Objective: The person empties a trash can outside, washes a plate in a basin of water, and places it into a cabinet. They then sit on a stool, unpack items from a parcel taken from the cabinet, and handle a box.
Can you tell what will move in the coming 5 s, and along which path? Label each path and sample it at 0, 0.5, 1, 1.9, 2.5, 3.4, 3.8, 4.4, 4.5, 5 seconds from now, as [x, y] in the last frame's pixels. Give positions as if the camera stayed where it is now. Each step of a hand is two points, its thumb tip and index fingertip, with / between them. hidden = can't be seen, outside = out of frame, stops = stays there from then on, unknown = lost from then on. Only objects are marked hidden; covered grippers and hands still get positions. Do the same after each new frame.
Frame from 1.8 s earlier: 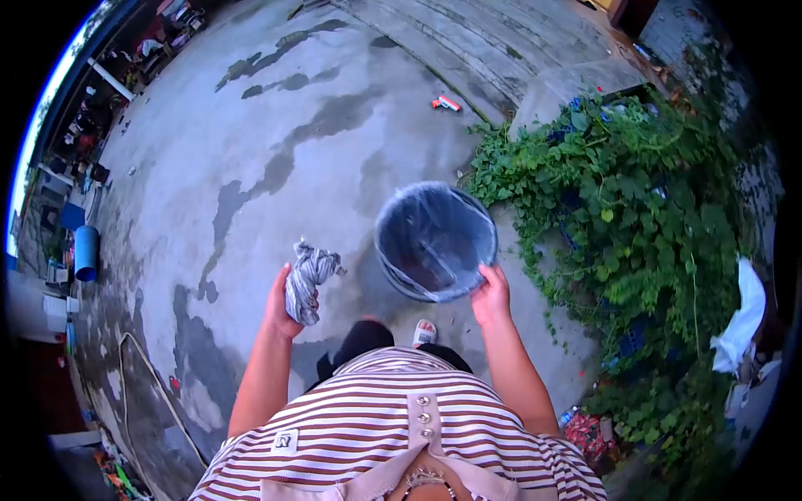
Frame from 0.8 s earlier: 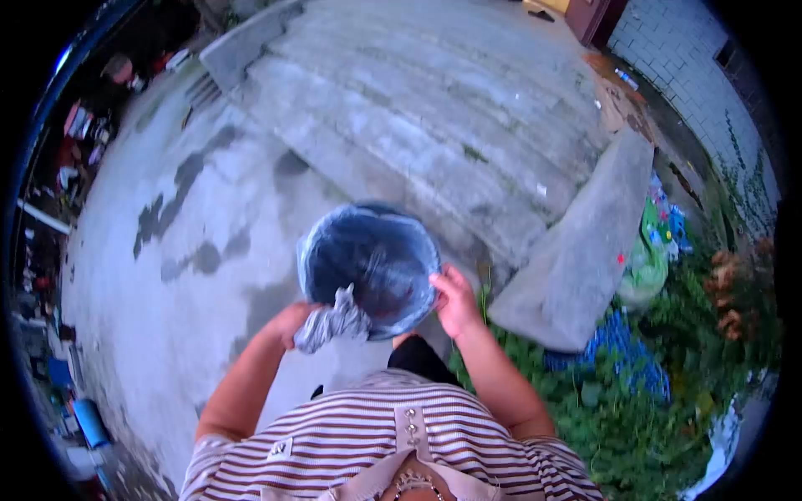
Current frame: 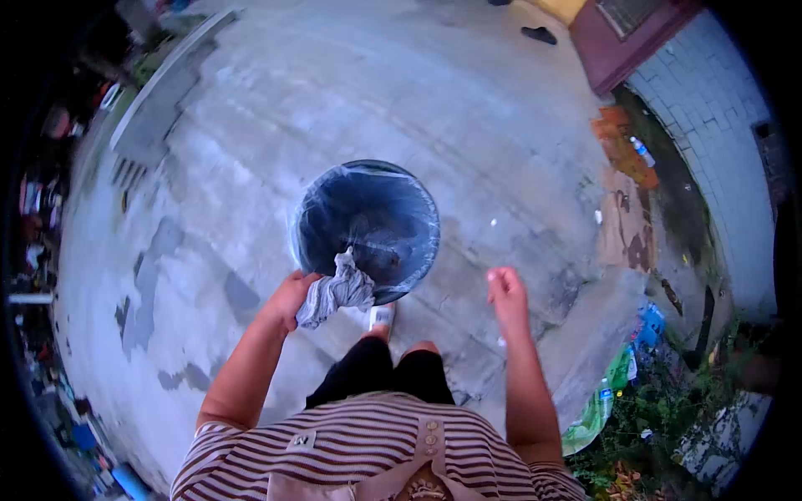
black trash can with plastic liner: [366, 232] [435, 17] outside hidden outside outside outside outside outside outside
gray cleaning cloth: [336, 292] [421, 40] outside outside outside outside outside outside outside outside
left hand: [321, 272]/[328, 275] [402, 25]/[414, 33] outside unknown
right hand: [489, 276]/[488, 274] [567, 82]/[562, 80] outside unknown

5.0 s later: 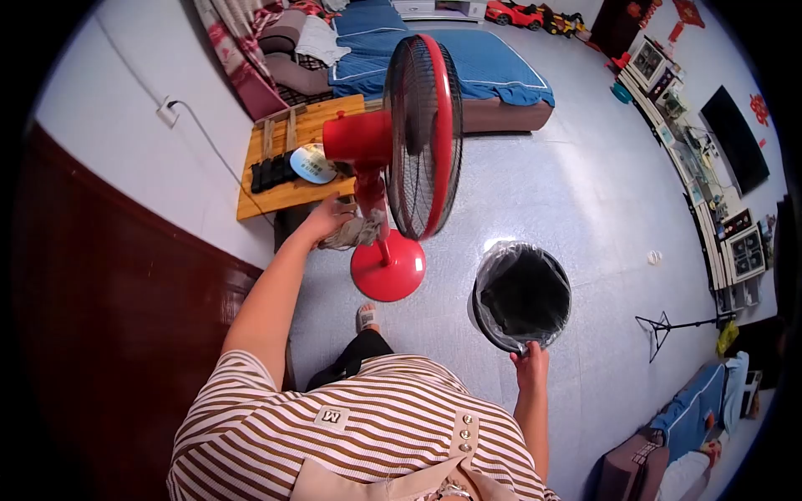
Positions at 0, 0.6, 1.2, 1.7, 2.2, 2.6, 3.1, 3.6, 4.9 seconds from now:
black trash can with plastic liner: [520, 297] [532, 233] [577, 193] [592, 200] [597, 176] [588, 134] [602, 122] [639, 115] [621, 45]
gray cleaning cloth: [352, 232] [373, 205] [447, 140] [492, 103] [492, 94] [491, 103] [490, 114] [588, 92] [612, 47]
red pedestal fan: [386, 175] [394, 185] [439, 142] [480, 81] [478, 73] [478, 81] [472, 72] [472, 72] hidden
left hand: [352, 211]/[337, 189] [386, 189]/[383, 176] [437, 142]/[436, 131] [489, 86]/[473, 80] [485, 81]/[474, 73] [473, 90]/[469, 83] [488, 98]/[478, 97] [589, 86]/[590, 93] [612, 43]/[612, 47]
right hand: [529, 334]/[527, 332] [542, 265]/[539, 266] [588, 219]/[583, 218] [601, 223]/[599, 224] [608, 193]/[605, 194] [602, 148]/[599, 149] [615, 137]/[611, 138] [649, 128]/[646, 130] [629, 54]/[627, 55]

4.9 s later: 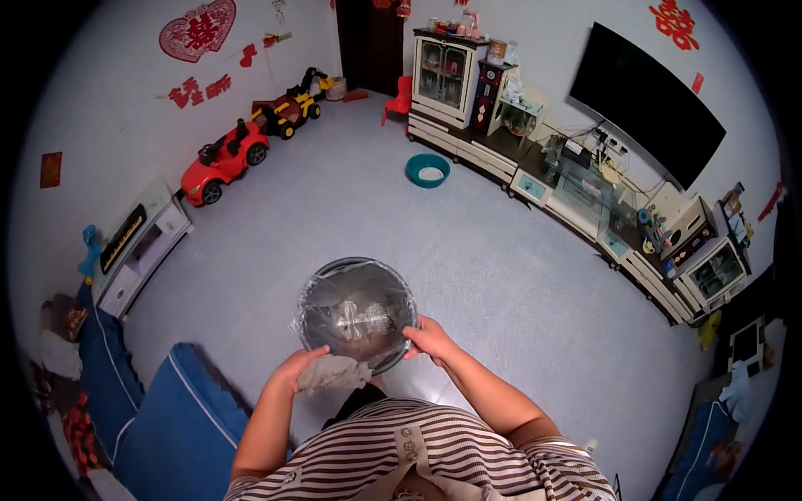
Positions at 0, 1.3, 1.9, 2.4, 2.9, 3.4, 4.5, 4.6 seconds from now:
black trash can with plastic liner: [356, 316] [348, 111] [383, 94] [396, 124] [396, 139] stops
gray cleaning cloth: [333, 373] [334, 136] [370, 108] [390, 138] [388, 154] [397, 148] [400, 126] [400, 122]
white plate with floral rim: [430, 174] [430, 174] [430, 174] [430, 174] [430, 174] [428, 173] [429, 133] [430, 128]
left hand: [326, 345]/[333, 357] [332, 128]/[338, 133] [373, 104]/[377, 109] [389, 133]/[393, 137] [385, 151]/[390, 154] [398, 147]/[398, 152] [399, 121]/[400, 129] [400, 118]/[400, 125]
right hand: [404, 326]/[398, 326] [398, 130]/[398, 133] [409, 135]/[409, 139] [430, 151]/[429, 153] [422, 180]/[423, 181] [426, 178]/[427, 183] [432, 139]/[436, 140] [433, 134]/[437, 135]

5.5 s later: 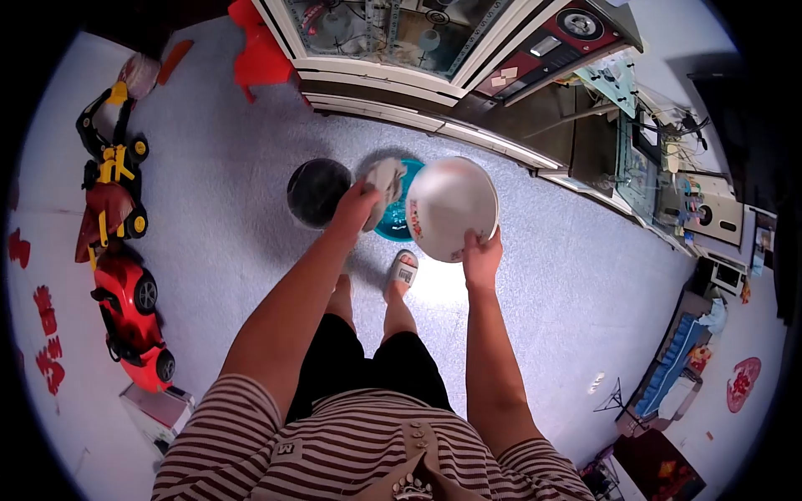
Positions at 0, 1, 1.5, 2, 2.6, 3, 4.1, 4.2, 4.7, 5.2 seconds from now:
gray cleaning cloth: [383, 189] [402, 195] [377, 146] [448, 108] [446, 175] [571, 222] [706, 317] [705, 316] [720, 311] [724, 281]
white plate with floral rim: [452, 209] [469, 178] [442, 201] [432, 208] [520, 158] [596, 223] [708, 322] [709, 324] [712, 326] [717, 315]
left hand: [378, 188]/[380, 177] [391, 179]/[408, 171] [379, 133]/[402, 143] [425, 107]/[441, 130] [441, 142]/[469, 140] [586, 201]/[587, 192] [715, 311]/[711, 318] [713, 311]/[709, 317] [725, 306]/[720, 310] [728, 282]/[725, 276]
right hand: [472, 228]/[477, 221] [476, 210]/[482, 199] [471, 227]/[467, 209] [479, 218]/[470, 194] [527, 197]/[533, 182] [608, 265]/[606, 250] [710, 335]/[707, 331] [709, 337]/[707, 333] [713, 335]/[712, 333] [719, 322]/[717, 321]

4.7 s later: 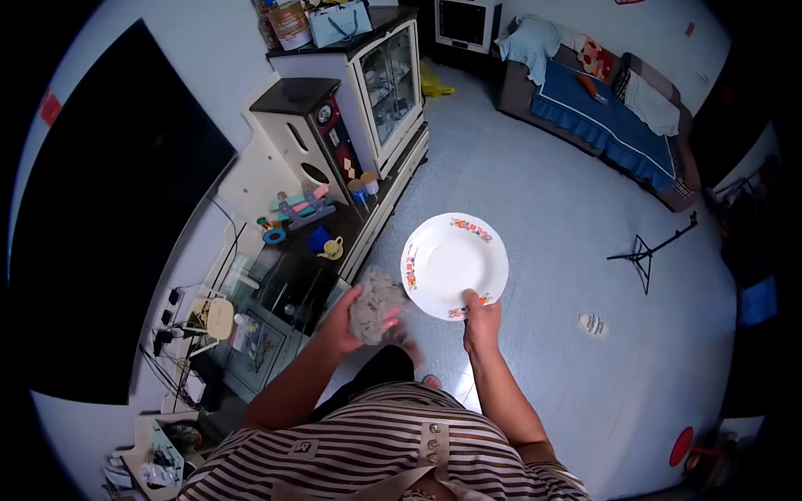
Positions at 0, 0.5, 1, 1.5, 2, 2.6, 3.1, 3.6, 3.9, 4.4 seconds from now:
gray cleaning cloth: [375, 304] [391, 147] [412, 92] [426, 90] hidden hidden [434, 141] [457, 152] [445, 148] [453, 152]
white plate with floral rim: [454, 267] [476, 143] [473, 98] [476, 83] [471, 78] [429, 84] [428, 96] [399, 113] hidden hidden
patterned glass cabinet door: [403, 78] [403, 78] [403, 78] [403, 65] [428, 61] [439, 53] stops
left hand: [360, 282]/[386, 279] [390, 131]/[387, 137] [408, 81]/[392, 83] [418, 83]/[405, 86] [452, 92]/[438, 95] [479, 120]/[472, 120] [427, 137]/[428, 143] [442, 147]/[443, 155] stops
right hand: [468, 290]/[470, 277] [488, 150]/[489, 148] [484, 99]/[483, 100] [489, 81]/[487, 83] [483, 72]/[480, 76] [443, 85]/[442, 86] [435, 95]/[434, 95] [387, 111]/[387, 114] [374, 98]/[370, 100] [413, 113]/[413, 115]

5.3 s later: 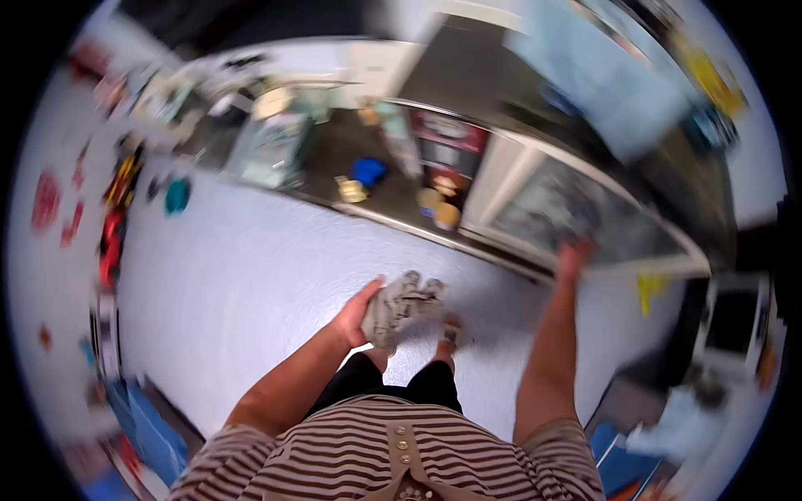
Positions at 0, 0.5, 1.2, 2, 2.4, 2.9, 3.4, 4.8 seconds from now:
gray cleaning cloth: [401, 308] [185, 316] [116, 284] [86, 261] [80, 235] [80, 212] [91, 185] [110, 154]
patterned glass cabinet door: [620, 232] [235, 354] hidden hidden hidden hidden hidden hidden
small red plastic chair: hidden hidden [155, 135] [155, 135] [155, 135] [155, 135] [155, 135] [127, 168]
left hand: [381, 274]/[409, 291] [174, 309]/[185, 299] [109, 284]/[119, 282] [83, 260]/[87, 256] [77, 234]/[82, 232] [78, 210]/[81, 208] [89, 182]/[93, 181] [112, 149]/[112, 153]
right hand: [561, 240]/[567, 235] [199, 304]/[202, 294] [114, 286]/[119, 281] [99, 250]/[101, 248] [95, 218]/[97, 217] [96, 202]/[99, 200] [113, 165]/[115, 164] [114, 163]/[116, 162]

